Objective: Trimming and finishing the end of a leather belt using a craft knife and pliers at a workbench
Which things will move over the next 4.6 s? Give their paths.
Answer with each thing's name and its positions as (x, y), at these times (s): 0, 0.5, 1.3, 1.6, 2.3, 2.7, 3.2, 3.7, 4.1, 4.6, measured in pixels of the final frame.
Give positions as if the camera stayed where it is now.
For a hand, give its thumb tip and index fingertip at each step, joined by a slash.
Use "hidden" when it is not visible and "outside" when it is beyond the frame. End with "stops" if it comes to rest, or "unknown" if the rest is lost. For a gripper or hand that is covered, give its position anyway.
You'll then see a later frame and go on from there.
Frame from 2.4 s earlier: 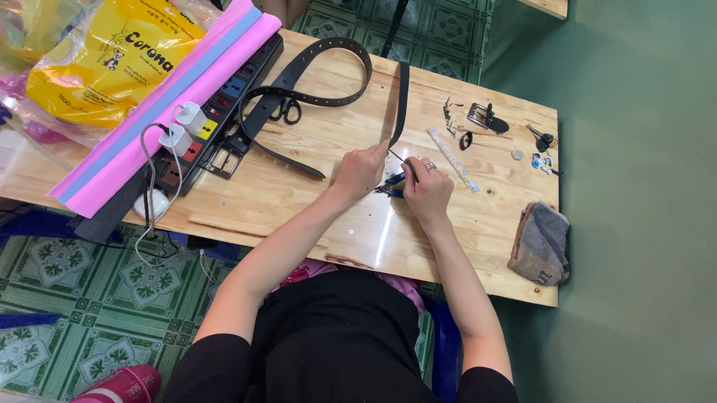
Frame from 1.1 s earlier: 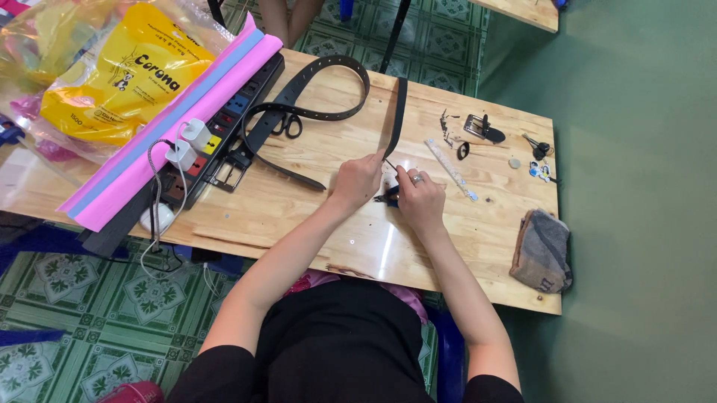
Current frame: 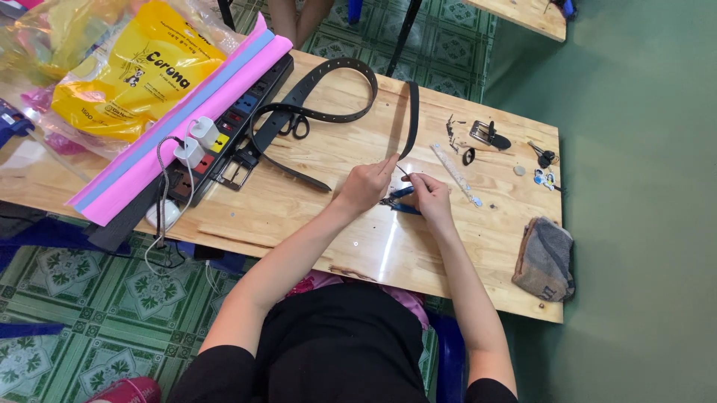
right hand: (414, 175)/(404, 176) (406, 177)/(402, 177) (405, 178)/(405, 173) (404, 178)/(406, 179) (401, 183)/(402, 184) (405, 184)/(405, 178) (405, 177)/(400, 193) (404, 183)/(405, 176) (408, 183)/(401, 177) (413, 176)/(400, 186)

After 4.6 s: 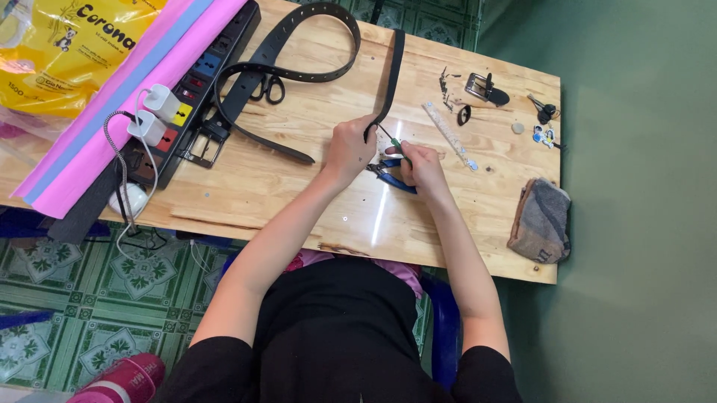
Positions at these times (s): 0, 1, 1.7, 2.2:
green-handled screwdriver: (398, 147) (406, 139) (410, 139) (415, 138)
right hand: (405, 141)/(391, 152) (404, 148)/(408, 139) (408, 147)/(410, 139) (413, 144)/(416, 137)

